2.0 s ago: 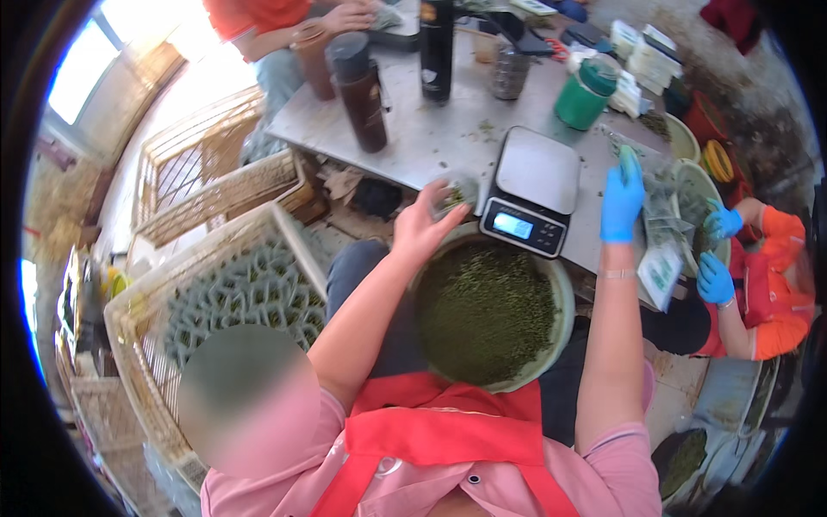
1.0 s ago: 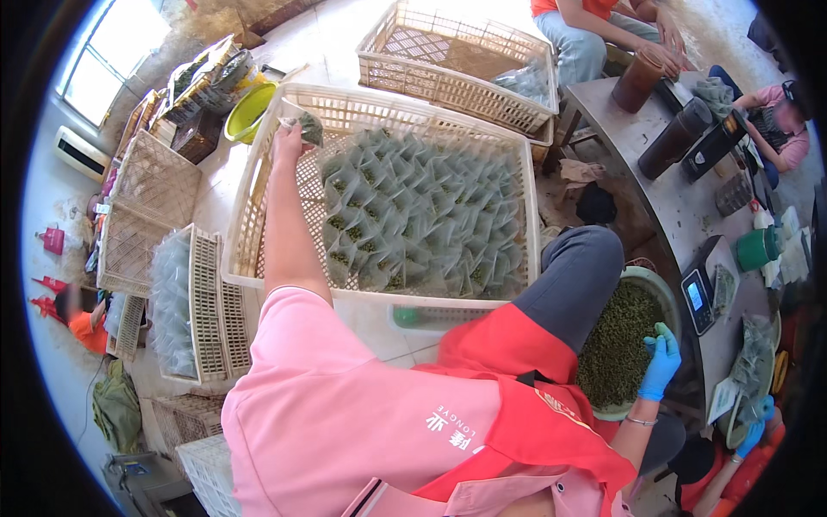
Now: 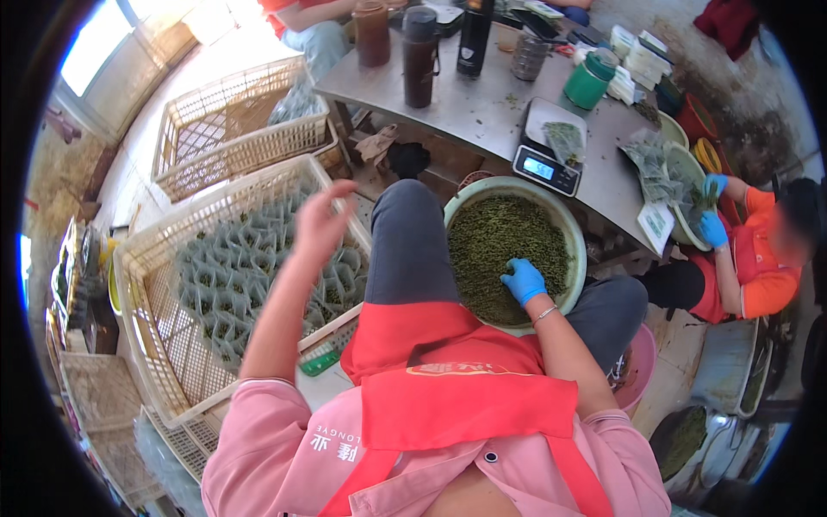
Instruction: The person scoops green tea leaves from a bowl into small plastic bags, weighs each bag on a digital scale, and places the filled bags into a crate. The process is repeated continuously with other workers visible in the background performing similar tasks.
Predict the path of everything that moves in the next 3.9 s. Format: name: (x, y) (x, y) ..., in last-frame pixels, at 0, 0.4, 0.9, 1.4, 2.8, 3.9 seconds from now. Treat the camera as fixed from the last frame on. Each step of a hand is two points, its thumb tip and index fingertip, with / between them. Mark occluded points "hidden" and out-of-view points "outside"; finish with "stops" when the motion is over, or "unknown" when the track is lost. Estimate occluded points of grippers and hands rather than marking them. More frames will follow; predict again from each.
clump of green tea leaves: hidden hidden hidden (528, 244) (548, 241) (535, 248)
left hand: (353, 204)/(351, 188) (511, 285)/(517, 255) (507, 283)/(511, 257) (517, 258)/(520, 235) (540, 250)/(534, 245) (518, 230)/(514, 233)
right hand: (503, 278)/(510, 269) (535, 262)/(530, 252) (566, 188)/(568, 167) (536, 251)/(534, 241) (543, 253)/(547, 224) (557, 233)/(541, 231)

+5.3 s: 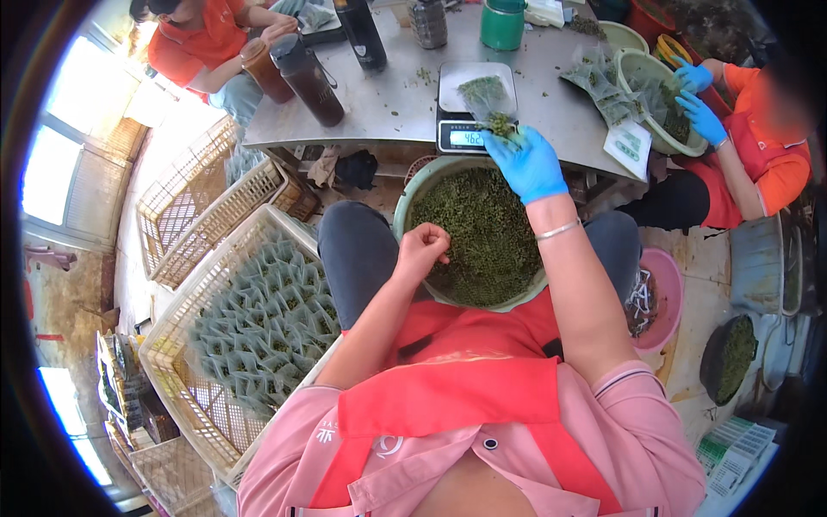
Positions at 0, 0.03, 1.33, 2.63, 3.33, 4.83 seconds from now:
small clear bag of tea leaves: (485, 98) (485, 98) (485, 98) (420, 129) (409, 132) (202, 350)
small clear bag of tea leaves: hidden hidden hidden hidden (586, 85) (471, 91)
left hand: (445, 238)/(445, 239) (446, 239)/(445, 240) (452, 203)/(459, 195) (421, 158)/(409, 129) (421, 146)/(397, 134) (195, 342)/(190, 343)
right hand: (520, 134)/(506, 133) (519, 142)/(505, 141) (543, 194)/(540, 174) (429, 158)/(415, 146) (584, 99)/(586, 92) (485, 220)/(480, 208)

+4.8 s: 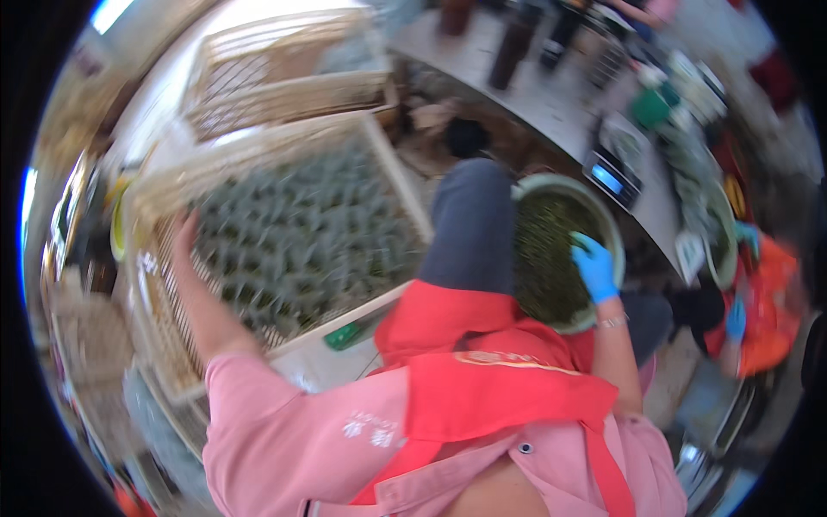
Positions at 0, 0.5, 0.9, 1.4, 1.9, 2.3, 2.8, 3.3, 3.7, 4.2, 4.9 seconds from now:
left hand: (192, 209)/(183, 207) (360, 155)/(357, 131) (563, 234)/(570, 221) (575, 247)/(590, 221) (574, 256)/(571, 254) (569, 286)/(584, 268) (570, 266)/(576, 258) (569, 255)/(577, 239) (569, 252)/(574, 235) (576, 248)/(584, 227) (597, 185)/(620, 165)
right hand: (574, 249)/(572, 237) (553, 268)/(556, 263) (618, 185)/(624, 165) (591, 230)/(598, 229) (591, 240)/(594, 238) (615, 203)/(623, 178) (619, 201)/(624, 189) (609, 228)/(607, 222) (624, 198)/(623, 187) (622, 225)/(623, 214) (619, 183)/(617, 183)

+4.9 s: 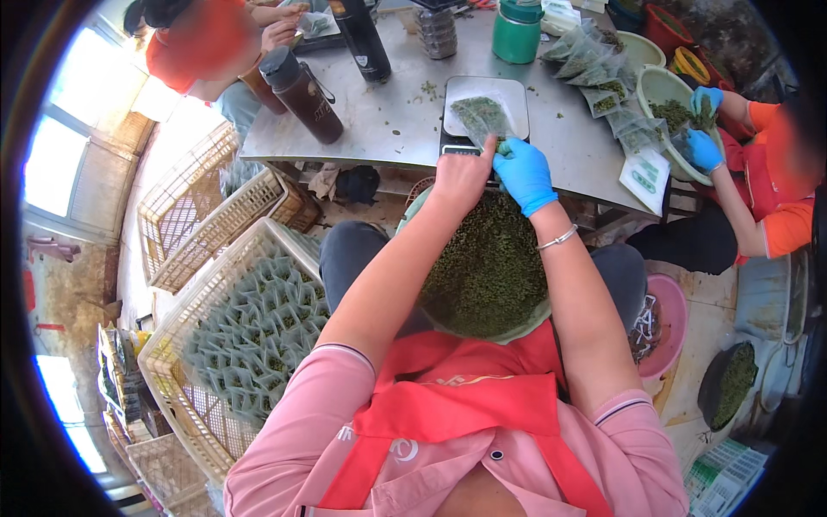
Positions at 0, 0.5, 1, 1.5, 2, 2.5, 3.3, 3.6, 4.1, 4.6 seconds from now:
left hand: (477, 169)/(490, 132) (481, 198)/(488, 169) (477, 258)/(479, 258) (456, 251)/(467, 254) (437, 241)/(444, 245) (450, 247)/(456, 253) (469, 262)/(479, 270) (464, 255)/(466, 260) (458, 245)/(463, 263) (432, 211)/(435, 215)
right hand: (497, 154)/(498, 153) (516, 210)/(513, 208) (504, 228)/(501, 228) (498, 243)/(489, 223) (511, 234)/(500, 228) (499, 150)/(490, 123) (482, 265)/(478, 257) (508, 219)/(502, 209) (464, 270)/(463, 251) (498, 257)/(496, 243)

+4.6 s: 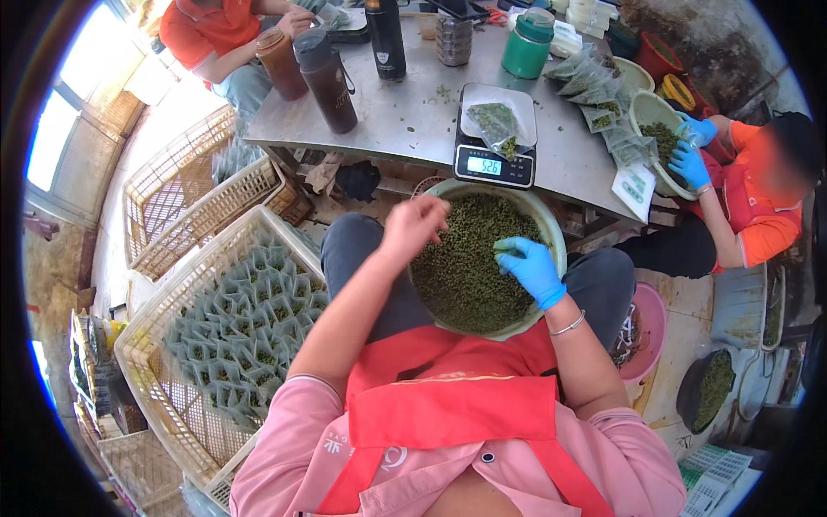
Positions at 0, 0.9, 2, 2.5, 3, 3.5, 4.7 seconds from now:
small clear bag of tea leaves: (494, 127) (432, 149) (428, 157) (341, 180) (154, 384) (173, 364) hidden
small clear bag of tea leaves: hidden hidden (603, 131) (470, 125) (460, 136) (460, 136) (486, 121)
left hand: (444, 206)/(444, 211) (434, 175)/(419, 155) (438, 173)/(410, 150) (329, 189)/(331, 179) (151, 380)/(154, 381) (171, 350)/(158, 354) (468, 274)/(466, 256)
right hand: (503, 253)/(500, 240) (442, 168)/(434, 155) (614, 146)/(613, 131) (514, 139)/(498, 122) (484, 200)/(474, 186) (491, 243)/(486, 226) (494, 167)/(488, 138)

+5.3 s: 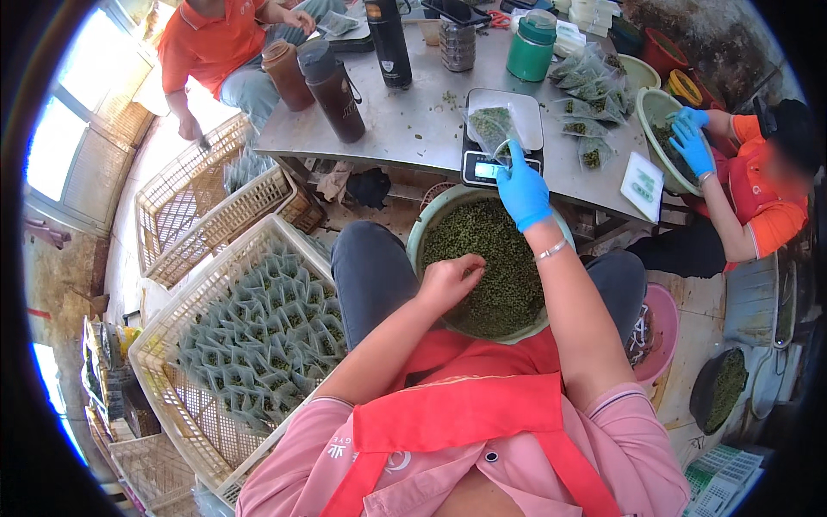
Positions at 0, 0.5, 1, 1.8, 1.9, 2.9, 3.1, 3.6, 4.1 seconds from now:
small clear bag of tea leaves: (492, 129) (492, 129) (495, 129) (495, 129) (495, 129) (492, 128) (488, 121) (447, 162) (437, 164)
left hand: (480, 271)/(480, 263) (480, 273)/(480, 264) (481, 260)/(476, 233) (478, 273)/(478, 259) (480, 276)/(480, 262) (423, 180)/(419, 172) (439, 175)/(430, 158) (444, 190)/(432, 157) (444, 183)/(422, 162)
right hand: (507, 172)/(511, 147) (504, 166)/(512, 150) (494, 251)/(496, 244) (509, 231)/(510, 208) (507, 219)/(510, 194) (502, 167)/(501, 150) (488, 149)/(484, 136) (451, 185)/(443, 175) (525, 119)/(524, 111)

